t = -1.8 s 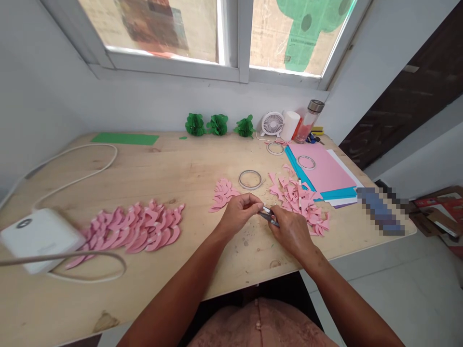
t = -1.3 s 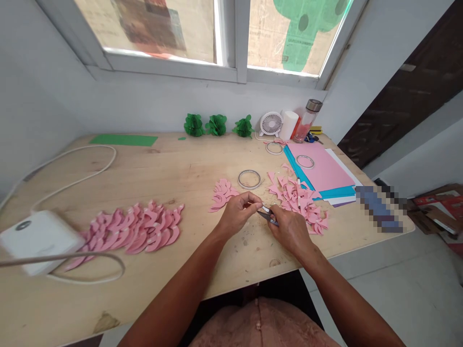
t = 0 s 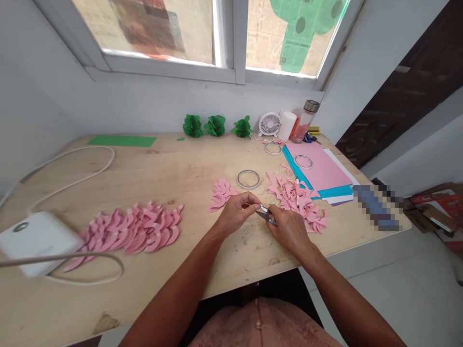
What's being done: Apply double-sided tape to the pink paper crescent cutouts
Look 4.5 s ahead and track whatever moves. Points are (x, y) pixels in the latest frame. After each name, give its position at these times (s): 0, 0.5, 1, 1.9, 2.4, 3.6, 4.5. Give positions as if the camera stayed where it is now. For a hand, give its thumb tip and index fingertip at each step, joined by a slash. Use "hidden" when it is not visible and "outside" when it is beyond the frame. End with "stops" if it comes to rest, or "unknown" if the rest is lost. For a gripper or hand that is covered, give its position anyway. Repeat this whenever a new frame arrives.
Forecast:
small grey-handled scissors: (266, 215) (268, 214) (278, 211) (301, 203) (298, 198) (283, 192) (288, 198)
left hand: (261, 207)/(261, 207) (259, 203)/(259, 204) (256, 199)/(255, 200) stops
right hand: (272, 219)/(271, 217) (272, 218)/(273, 217) (274, 214)/(277, 206) (296, 205)/(300, 204) (289, 199)/(294, 196) (278, 193)/(281, 192) (284, 199)/(289, 195)

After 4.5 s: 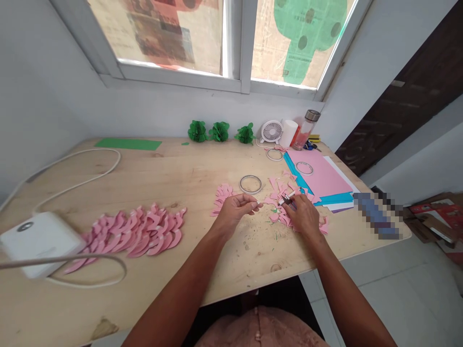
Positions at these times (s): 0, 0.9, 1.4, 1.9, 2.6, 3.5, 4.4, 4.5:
small piece of double-sided tape: (260, 205) (263, 206) (261, 204) (228, 184) hidden hidden hidden hidden
left hand: (259, 204)/(258, 205) (260, 209)/(264, 209) (260, 207)/(264, 206) (227, 186)/(229, 183) (220, 202)/(222, 193) (218, 201)/(222, 188) (216, 196)/(217, 186) (216, 193)/(217, 186)
right hand: (286, 204)/(290, 201) (266, 212)/(266, 208) (265, 209)/(265, 209) (258, 214)/(256, 213) (251, 218)/(250, 213) (230, 191)/(223, 180) (228, 192)/(229, 181) (227, 193)/(231, 181)

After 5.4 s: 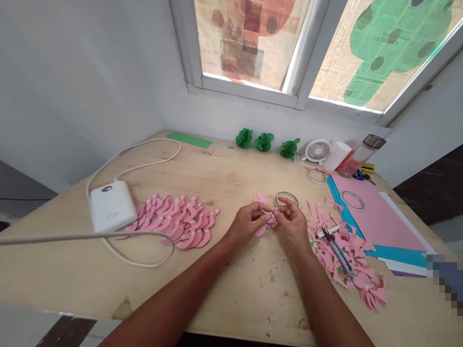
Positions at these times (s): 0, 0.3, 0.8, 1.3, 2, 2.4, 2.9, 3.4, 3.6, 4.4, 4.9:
left hand: (272, 217)/(273, 214) (273, 218)/(273, 214) (275, 218)/(274, 213) (271, 213)/(269, 211) (271, 216)/(273, 211) (272, 217)/(275, 212) (274, 218)/(278, 213) (273, 217)/(275, 212) (271, 213)/(269, 208) (271, 214)/(268, 203) (272, 215)/(270, 204)
right hand: (274, 211)/(278, 199) (275, 211)/(279, 199) (277, 210)/(280, 199) (280, 209)/(277, 205) (276, 211)/(273, 210) (274, 211)/(273, 211) (274, 211)/(274, 213) (274, 210)/(276, 210) (279, 209)/(278, 209) (274, 214)/(273, 209) (275, 212)/(272, 213)

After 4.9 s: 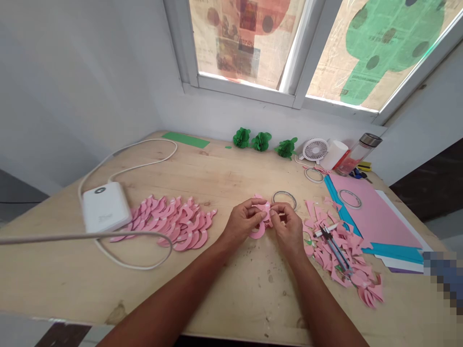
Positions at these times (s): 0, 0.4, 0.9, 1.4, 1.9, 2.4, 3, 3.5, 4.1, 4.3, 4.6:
left hand: (269, 214)/(267, 203) (269, 214)/(267, 204) (273, 225)/(269, 210) (265, 223)/(271, 208) (269, 220)/(266, 221) (265, 218)/(264, 220) (264, 217)/(262, 222) (263, 217)/(259, 223) stops
right hand: (272, 212)/(269, 212) (269, 213)/(267, 213) (275, 209)/(274, 209) (276, 209)/(275, 209) (279, 207)/(278, 209) (275, 212)/(271, 208) (272, 213)/(269, 211) (269, 214)/(265, 214) (267, 214)/(263, 217) stops

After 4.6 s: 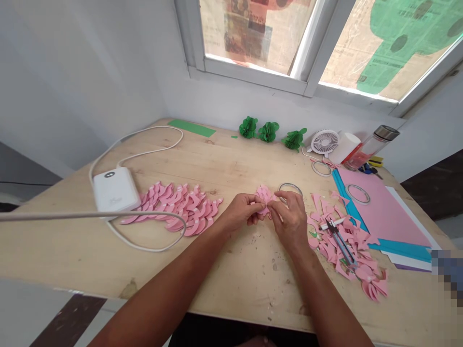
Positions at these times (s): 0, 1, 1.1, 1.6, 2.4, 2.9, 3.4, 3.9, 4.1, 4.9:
pink paper crescent cutout: (266, 205) (265, 205) (265, 205) (272, 198) (279, 198) (280, 199) (277, 198) (279, 197) stops
left hand: (266, 208)/(265, 213) (266, 206)/(263, 212) (266, 206)/(263, 212) (268, 202)/(267, 207) (276, 209)/(273, 213) (276, 209)/(273, 214) (273, 208)/(270, 211) (275, 209)/(273, 212) stops
right hand: (274, 206)/(269, 209) (274, 208)/(266, 206) (273, 208)/(266, 206) (278, 205)/(272, 204) (278, 204)/(278, 208) (277, 204)/(278, 213) (291, 198)/(286, 196) (343, 227)/(340, 225) (342, 229)/(338, 227) (338, 229)/(335, 229)

